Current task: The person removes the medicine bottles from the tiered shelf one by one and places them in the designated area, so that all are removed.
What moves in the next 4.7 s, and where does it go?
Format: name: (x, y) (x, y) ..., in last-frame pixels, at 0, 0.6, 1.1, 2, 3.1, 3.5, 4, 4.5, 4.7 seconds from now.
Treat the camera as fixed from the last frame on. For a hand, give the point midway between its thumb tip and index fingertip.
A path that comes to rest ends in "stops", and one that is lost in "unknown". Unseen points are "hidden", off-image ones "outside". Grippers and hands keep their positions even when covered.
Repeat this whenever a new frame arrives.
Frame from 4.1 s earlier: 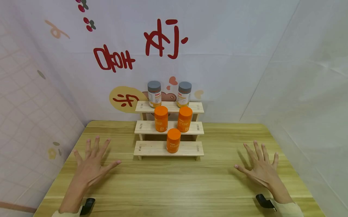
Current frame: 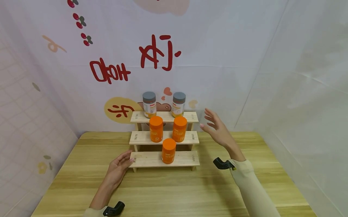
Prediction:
white medicine bottle with gray cap: (178, 104) (178, 104) (178, 104) (179, 104) (186, 105) (192, 107) (202, 109) (213, 115) (214, 118)
right hand: (203, 117) (194, 111) (187, 104) (177, 98) (185, 99) (191, 101) (203, 103) (214, 108) (215, 112)

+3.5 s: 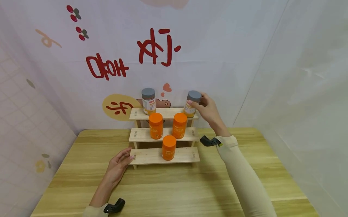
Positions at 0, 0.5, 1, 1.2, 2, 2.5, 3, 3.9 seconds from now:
white medicine bottle with gray cap: (192, 104) (203, 106) (214, 111) (214, 115) (218, 127) (216, 134) stops
right hand: (191, 97) (203, 99) (214, 104) (215, 108) (219, 121) (217, 128) (217, 129) (220, 126)

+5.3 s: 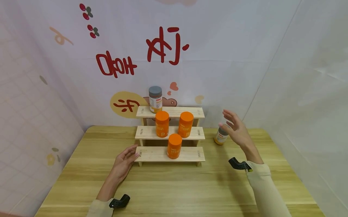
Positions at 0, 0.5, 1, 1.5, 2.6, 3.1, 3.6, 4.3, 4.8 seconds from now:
right hand: (223, 117) (215, 115) (205, 109) (197, 104) (181, 95) (169, 93) (161, 92) (154, 95) (157, 96)

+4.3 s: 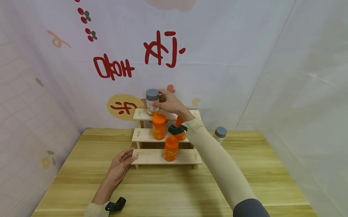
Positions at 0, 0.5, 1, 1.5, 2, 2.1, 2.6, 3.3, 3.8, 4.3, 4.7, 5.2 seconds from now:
white medicine bottle with gray cap: (153, 102) (155, 102) (159, 101) (165, 97) (180, 97) (183, 97) (195, 100) (214, 106) (223, 112) (231, 116) (236, 119) (239, 123)
right hand: (152, 97) (154, 98) (158, 97) (165, 92) (180, 92) (183, 93) (196, 96) (215, 102) (226, 109) (234, 113) (239, 116) (242, 120)

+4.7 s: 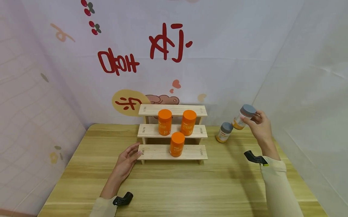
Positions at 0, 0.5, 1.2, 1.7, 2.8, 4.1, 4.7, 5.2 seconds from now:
white medicine bottle with gray cap: (244, 117) (247, 122) (244, 129) (241, 133) stops
right hand: (248, 114) (251, 119) (247, 126) (245, 131) (247, 130) (234, 124) (219, 124) (202, 123)

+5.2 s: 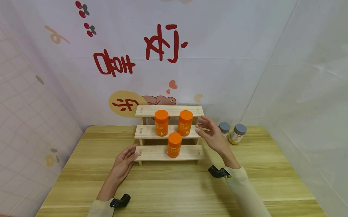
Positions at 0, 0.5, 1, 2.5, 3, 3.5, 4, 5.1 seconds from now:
orange medicine bottle: (185, 123) (185, 123) (185, 123) (199, 124) (205, 127) (212, 128) (220, 132) (226, 143)
right hand: (199, 123) (188, 122) (184, 123) (197, 125) (203, 127) (211, 128) (219, 131) (226, 141)

